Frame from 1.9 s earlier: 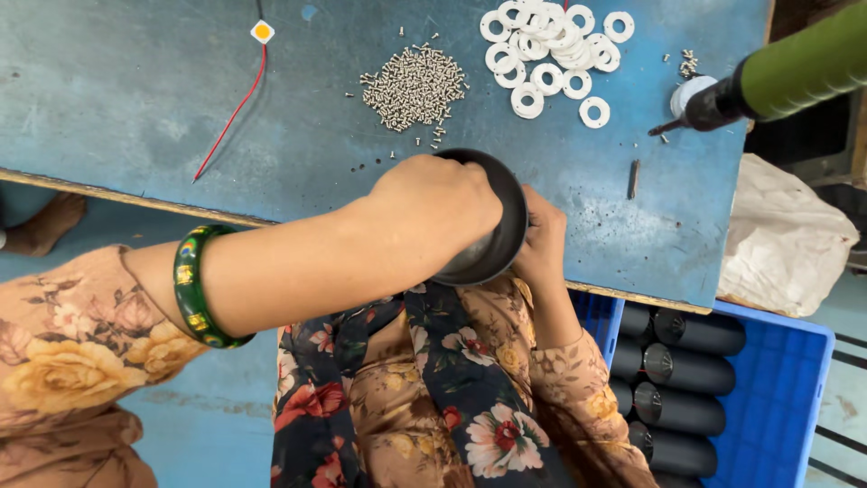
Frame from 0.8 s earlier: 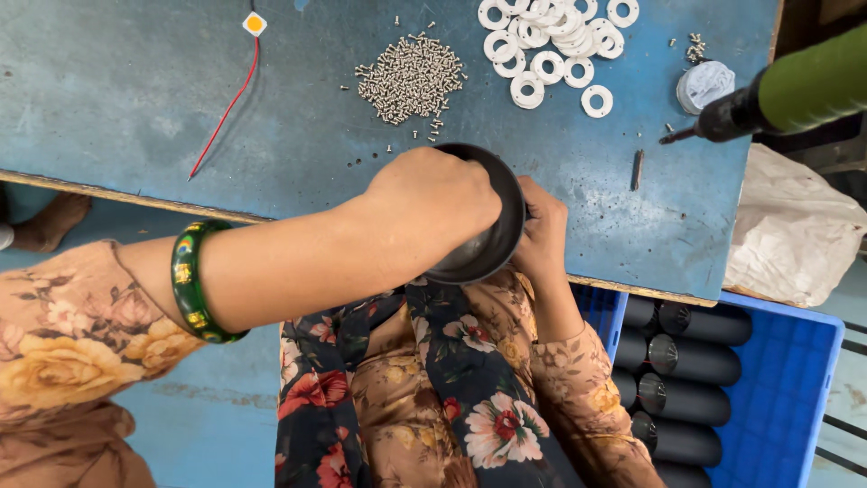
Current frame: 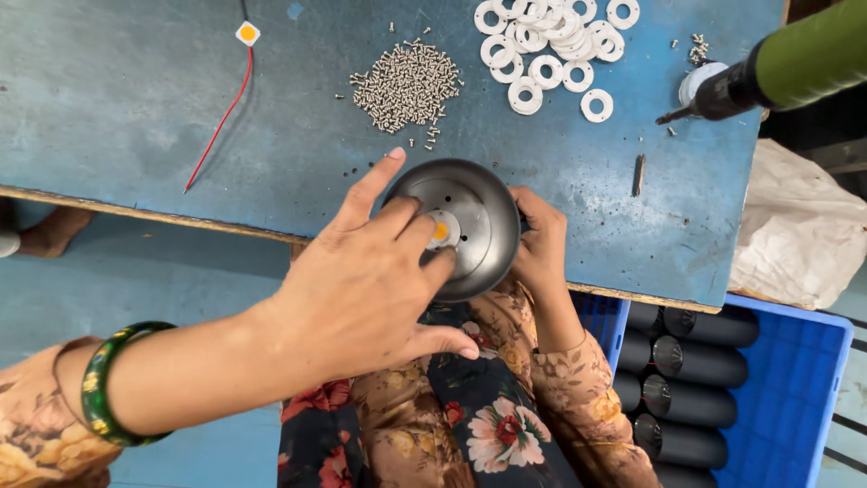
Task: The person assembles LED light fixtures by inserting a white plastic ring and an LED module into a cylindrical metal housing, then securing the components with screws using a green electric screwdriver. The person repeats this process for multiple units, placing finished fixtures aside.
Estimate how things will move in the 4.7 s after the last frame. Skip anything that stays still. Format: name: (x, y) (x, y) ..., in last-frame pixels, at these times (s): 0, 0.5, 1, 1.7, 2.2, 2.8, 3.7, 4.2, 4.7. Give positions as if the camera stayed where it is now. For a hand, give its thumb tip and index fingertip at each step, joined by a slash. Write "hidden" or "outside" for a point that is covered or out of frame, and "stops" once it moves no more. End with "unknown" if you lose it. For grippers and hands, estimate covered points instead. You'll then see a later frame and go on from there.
black cylindrical metal housing: (454, 230) (460, 242) (459, 243) (454, 238) (441, 230) (427, 227) (436, 225) stops
green electric screwdriver: (799, 61) (799, 61) (799, 61) (799, 61) (799, 61) (799, 61) (799, 61) (818, 87) (849, 114)
yellow LED module: (440, 230) hidden hidden hidden (434, 238) (424, 241) (433, 237) stops
white plastic ring: (448, 228) (449, 224) (443, 223) (443, 226) (440, 234) (431, 238) (439, 235) stops
small silver screw: hidden hidden hidden hidden hidden hidden (622, 140) (638, 116) (619, 142)
left hand: (471, 355)/(435, 254) (417, 289)/(414, 259) (402, 265)/(405, 256) (399, 263)/(400, 257) (404, 273)/(406, 272) (399, 275)/(409, 267) (407, 276)/(417, 267) stops
right hand: (485, 217)/(493, 195) (488, 216)/(493, 197) (484, 218)/(488, 199) (480, 217)/(488, 200) (481, 157)/(482, 142) (447, 111)/(450, 105) (625, 139)/(646, 123) (632, 121)/(656, 115) (614, 147)/(625, 136)

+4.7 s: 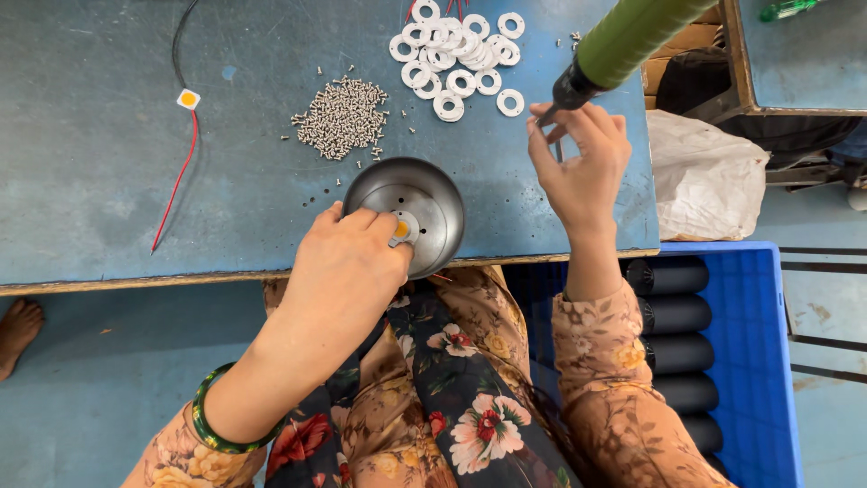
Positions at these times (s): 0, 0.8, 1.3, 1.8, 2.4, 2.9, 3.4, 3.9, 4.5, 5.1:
green electric screwdriver: (630, 34) (648, 54) (640, 55) (627, 54) (613, 58) (646, 40) (673, 2) outside (630, 85) (553, 89)
small silver screw: (532, 121) (529, 151) (525, 152) (510, 154) (499, 161) (528, 138) (539, 118) (533, 118) (408, 222) hidden
right hand: (530, 126)/(535, 115) (529, 154)/(531, 131) (524, 156)/(529, 130) (511, 156)/(514, 128) (501, 160)/(501, 132) (528, 136)/(544, 102) outside outside (779, 67)/outside (573, 129)/(501, 45)

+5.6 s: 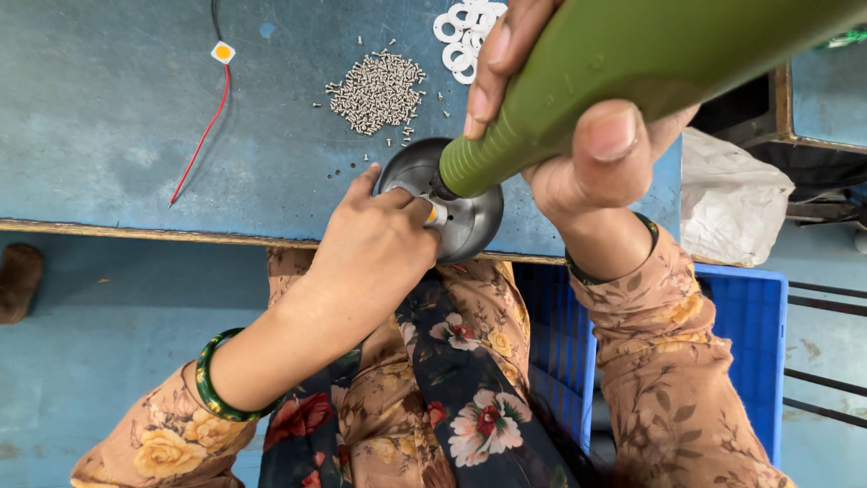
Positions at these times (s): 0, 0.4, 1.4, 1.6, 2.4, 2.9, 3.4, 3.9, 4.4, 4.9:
green electric screwdriver: (643, 61) (646, 45) (719, 100) (764, 123) (745, 189) (728, 248) (684, 327) (676, 323) (680, 323) (683, 317)
left hand: (411, 254)/(411, 248) (413, 258)/(412, 247) (412, 256)/(409, 248) (415, 246)/(412, 245) (326, 99)/(321, 93) (345, 214)/(348, 202) (431, 308)/(443, 302) (445, 307)/(458, 301) (448, 305)/(462, 300) (443, 310)/(451, 284)
right hand: (622, 129)/(545, 24) (603, 147)/(491, 74) outside outside (787, 221)/(734, 151) (771, 297)/(681, 213) (810, 403)/(667, 300) (803, 399)/(667, 296) (809, 398)/(675, 293) (823, 396)/(684, 286)

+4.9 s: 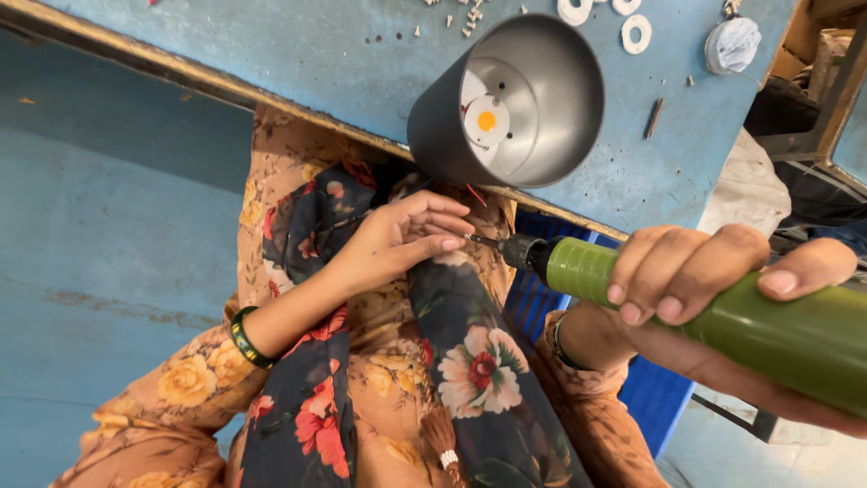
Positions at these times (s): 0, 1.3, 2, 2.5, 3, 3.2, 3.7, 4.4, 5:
black cylindrical metal housing: (511, 103) (563, 134) (572, 135) (572, 136) (593, 130) (586, 129) stops
green electric screwdriver: (732, 312) outside (831, 224) (829, 218) outside outside outside outside outside
small silver screw: (467, 237) (612, 169) hidden hidden hidden hidden hidden hidden hidden
left hand: (449, 239)/(463, 214) (490, 141)/(483, 155) (487, 141)/(470, 153) (488, 146)/(474, 157) (512, 160)/(504, 168) (507, 147)/(492, 160) (537, 235)/(609, 79) (531, 214)/(559, 85) (529, 218)/(575, 73)
right hand: (845, 419)/(761, 281) outside outside/(846, 237) outside outside outside outside outside outside

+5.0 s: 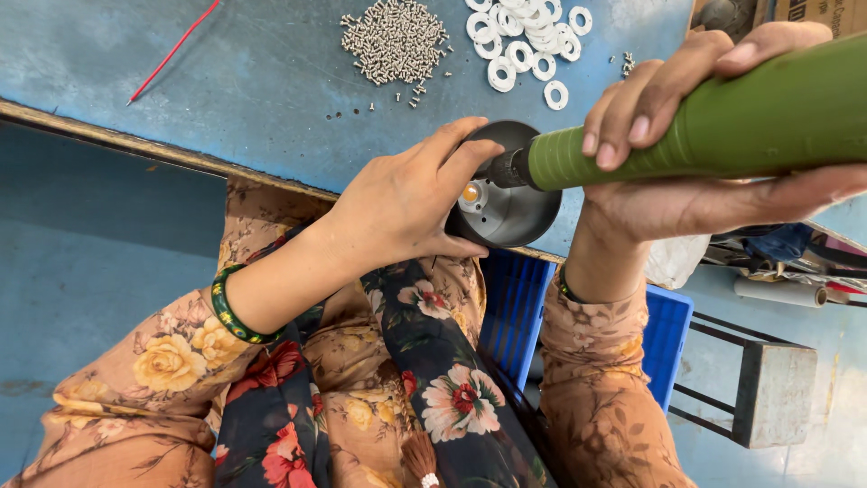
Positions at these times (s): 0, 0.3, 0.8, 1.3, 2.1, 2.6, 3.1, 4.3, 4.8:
black cylindrical metal housing: (503, 184) (502, 185) (504, 200) (495, 181) (465, 155) outside outside outside outside
green electric screwdriver: (718, 125) (717, 121) (683, 66) (754, 131) (749, 151) (687, 185) (676, 184) (802, 226) (748, 320)
yellow LED module: (470, 194) (470, 194) (470, 194) (470, 194) (455, 174) hidden hidden hidden hidden
white plastic ring: (471, 197) (471, 197) (471, 197) (471, 197) (456, 175) hidden hidden hidden hidden
left hand: (474, 258)/(490, 145) (478, 258)/(487, 143) (481, 251)/(498, 109) (473, 255)/(499, 112) (467, 234)/(437, 93) outside outside (501, 261)/(503, 231) (499, 282)/(487, 329)
right hand: (863, 200)/(725, 82) outside/(694, 86) (841, 96)/(644, 47) outside/(849, 54) (663, 158)/(685, 134) (618, 194)/(641, 164) (604, 191)/(625, 165) (717, 269)/(691, 213) (668, 394)/(627, 323)

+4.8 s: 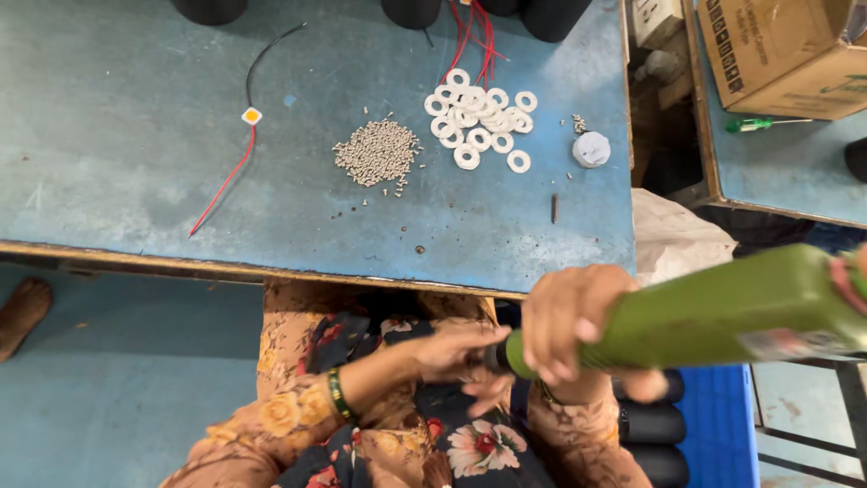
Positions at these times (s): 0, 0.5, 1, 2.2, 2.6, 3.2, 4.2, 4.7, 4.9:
green electric screwdriver: hidden (793, 161) (778, 88) (751, 186) (754, 171) (612, 181) outside stops
bunch of wired LED modules: (473, 30) (473, 30) outside outside (286, 5) hidden (246, 114) stops
white plastic ring: hidden hidden hidden (342, 0) (342, 0) hidden outside (356, 19) (364, 27)
left hand: (506, 334)/(506, 383) (457, 151)/(462, 166) (514, 36)/(465, 22) outside outside (206, 169)/(199, 163) (361, 29)/outside outside outside
right hand: (645, 403)/(589, 342) (687, 201)/(683, 183) (640, 171)/(663, 153) (630, 224)/(648, 211) (632, 208)/(647, 187) (583, 204)/(594, 181) (484, 248)/(493, 257) stops

